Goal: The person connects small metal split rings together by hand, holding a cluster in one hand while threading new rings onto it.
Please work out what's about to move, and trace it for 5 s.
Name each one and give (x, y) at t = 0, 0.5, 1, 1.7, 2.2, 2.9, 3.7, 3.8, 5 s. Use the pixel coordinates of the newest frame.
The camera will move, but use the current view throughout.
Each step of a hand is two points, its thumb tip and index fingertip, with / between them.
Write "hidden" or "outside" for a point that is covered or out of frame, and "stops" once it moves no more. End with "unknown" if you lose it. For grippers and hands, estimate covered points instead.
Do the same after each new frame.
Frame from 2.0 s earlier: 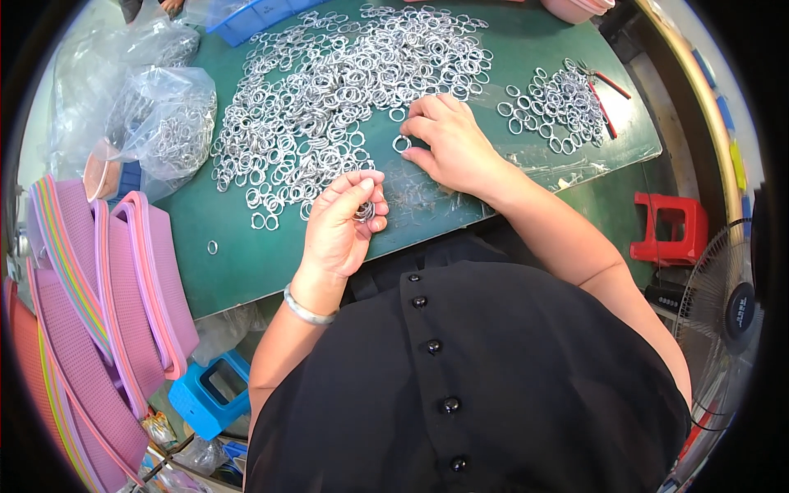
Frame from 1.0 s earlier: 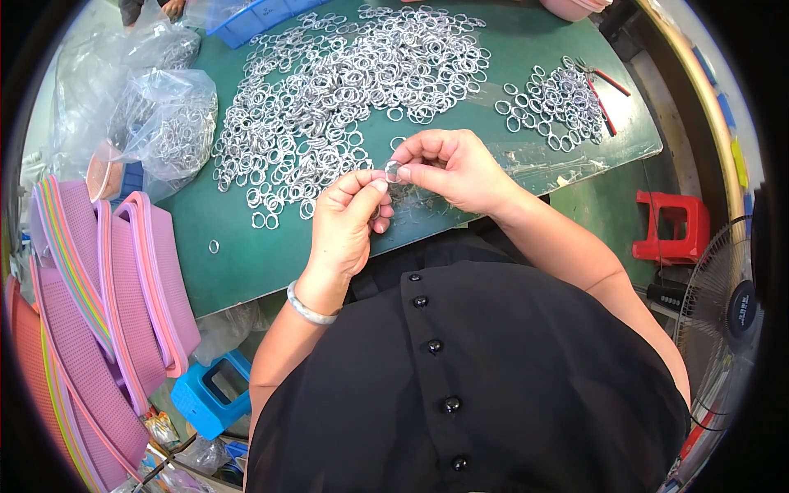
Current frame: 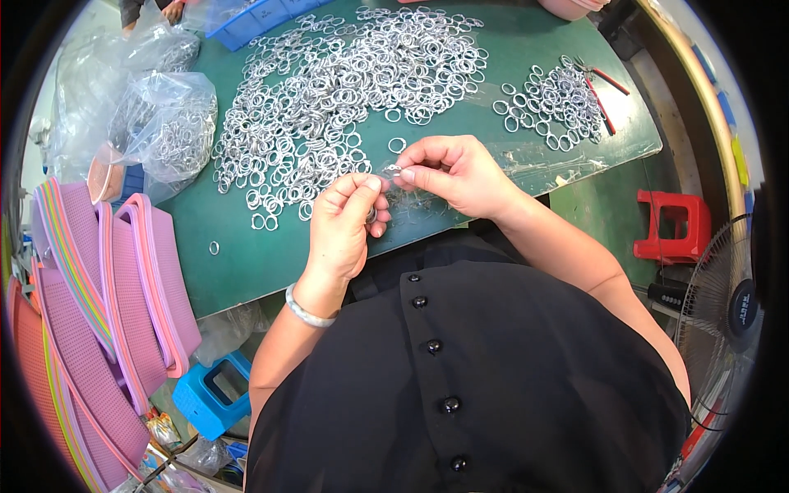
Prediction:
silver split ring: (397, 145) (397, 145) (397, 145) (397, 146) (385, 167) (387, 172) (385, 173) (385, 173) hidden
silver split ring: (393, 115) (393, 115) (393, 115) (393, 115) (393, 115) (393, 115) (393, 115) (393, 115) (395, 157)
right hand: (407, 173)/(398, 170) (406, 183)/(399, 172) (409, 181)/(400, 167) (405, 152)/(401, 136) (401, 168)/(395, 161) (403, 172)/(394, 169) (412, 171)/(395, 152) (412, 170)/(395, 152) (407, 159)/(405, 150)

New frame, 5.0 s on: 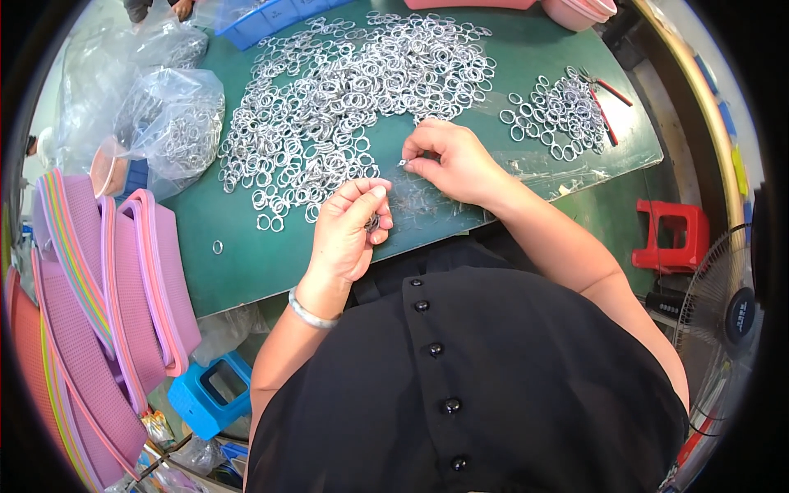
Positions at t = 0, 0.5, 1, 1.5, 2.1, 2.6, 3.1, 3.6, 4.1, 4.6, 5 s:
cluster of metal rings: (371, 222) (377, 226) (380, 224) (365, 211) (355, 225) (368, 226) (371, 225) (374, 226) (367, 215) (359, 223) (355, 201)
silver split ring: (403, 163) (397, 182) (395, 182) hidden hidden hidden hidden hidden hidden hidden hidden
silver split ring: hidden hidden hidden hidden (365, 153) (387, 181) (389, 187) (388, 183) hidden hidden hidden
silver split ring: hidden hidden hidden hidden hidden hidden hidden hidden hidden (372, 148) (383, 172)
left hand: (379, 190)/(385, 185) (386, 189)/(392, 187) (385, 185)/(393, 182) (353, 198)/(367, 184) (360, 186)/(364, 185) (374, 186)/(378, 188) (379, 186)/(385, 192) (383, 189)/(389, 189) (362, 200)/(374, 186) (360, 192)/(369, 189) (383, 186)/(377, 177)
right hand: (414, 165)/(413, 156) (414, 187)/(412, 179) (414, 189)/(401, 172) (393, 157)/(391, 148) (371, 152)/(370, 143) (400, 181)/(387, 149) (405, 185)/(385, 159) (411, 182)/(397, 162) (398, 171)/(389, 165) (378, 152)/(375, 144) (395, 169)/(382, 171)

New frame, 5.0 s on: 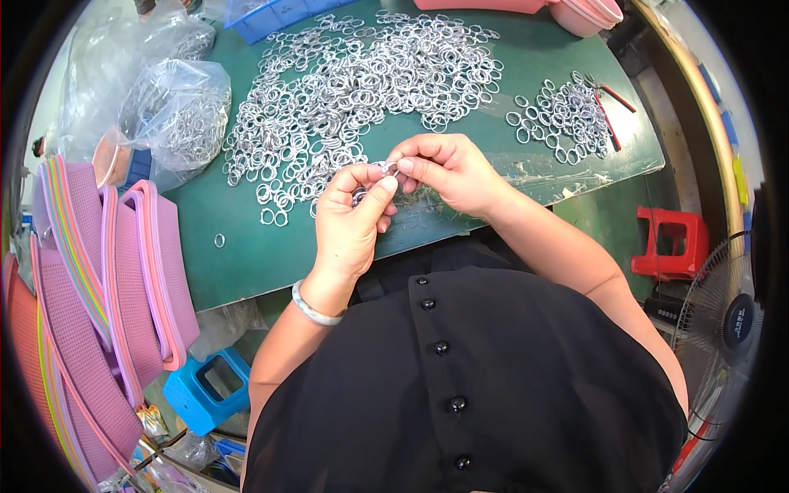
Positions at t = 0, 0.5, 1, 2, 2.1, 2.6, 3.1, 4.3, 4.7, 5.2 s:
cluster of metal rings: (361, 197) (373, 209) (375, 216) (353, 217) (351, 217) (356, 220) (364, 216) (368, 214) (359, 210) (367, 220)
silver split ring: (391, 169) (404, 181) (397, 183) hidden hidden hidden hidden hidden hidden hidden
silver split ring: hidden hidden hidden (379, 169) (379, 169) (383, 157) (395, 163) (369, 181) (358, 190) hidden
left hand: (390, 182)/(384, 174) (406, 199)/(399, 190) (385, 177)/(394, 185) (338, 192)/(365, 190) (343, 186)/(364, 193) (352, 185)/(369, 194) (363, 181)/(378, 188) (368, 179)/(376, 182) (346, 190)/(368, 173) (367, 184)/(378, 187)
right hand: (402, 167)/(390, 168) (413, 174)/(401, 174) (412, 177)/(402, 178) (391, 170)/(381, 154) (392, 170)/(382, 157) (392, 163)/(386, 157) (405, 170)/(392, 165) (414, 163)/(402, 156) (393, 174)/(393, 161) (398, 176)/(400, 168)

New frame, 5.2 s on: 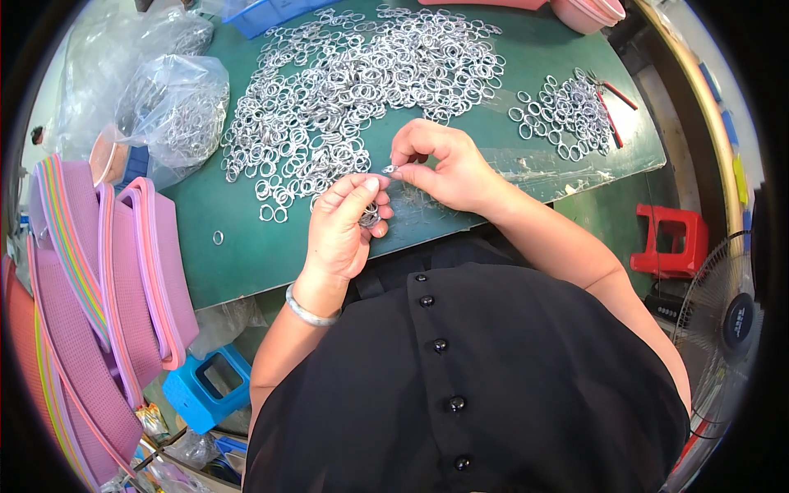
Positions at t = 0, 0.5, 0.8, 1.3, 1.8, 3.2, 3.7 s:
cluster of metal rings: (369, 216) (377, 215) (379, 213) (354, 208) (339, 223) hidden (380, 218)
silver split ring: hidden hidden hidden (375, 184) (378, 187) (455, 150) (465, 157)
left hand: (369, 180)/(380, 183) (383, 179)/(388, 179) (381, 177)/(390, 174) (348, 187)/(361, 177) (335, 191)/(344, 187) unknown
right hand: (400, 171)/(403, 163) (411, 174)/(407, 171) (424, 169)/(406, 160) (411, 165)/(399, 155) (384, 188)/(380, 176) (459, 147)/(459, 152) (470, 166)/(475, 158)

